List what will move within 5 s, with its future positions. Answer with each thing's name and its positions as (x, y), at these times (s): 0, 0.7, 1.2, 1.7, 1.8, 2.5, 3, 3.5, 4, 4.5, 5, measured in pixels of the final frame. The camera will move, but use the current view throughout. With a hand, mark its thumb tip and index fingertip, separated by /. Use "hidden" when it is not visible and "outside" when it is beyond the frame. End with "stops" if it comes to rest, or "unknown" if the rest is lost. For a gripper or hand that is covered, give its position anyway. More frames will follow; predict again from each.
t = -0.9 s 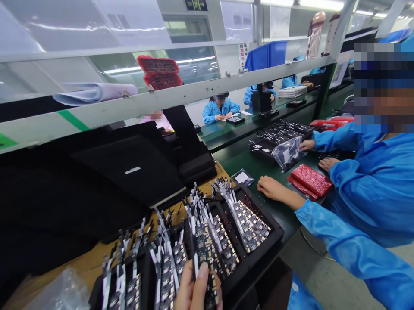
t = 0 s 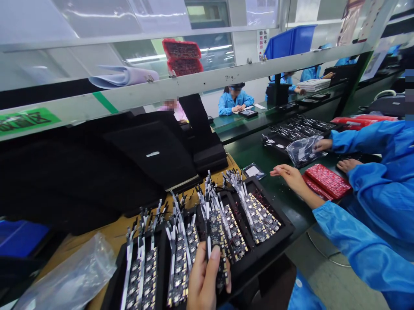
right hand: (275, 168)/(273, 169) (258, 223)/(254, 223) (241, 256)/(239, 267) (231, 274)/(233, 280) (229, 276)/(231, 282) (228, 274)/(228, 279) (229, 277)/(230, 282) (229, 277)/(231, 285) (227, 275)/(227, 281) (225, 277)/(225, 286) (225, 277)/(225, 287)

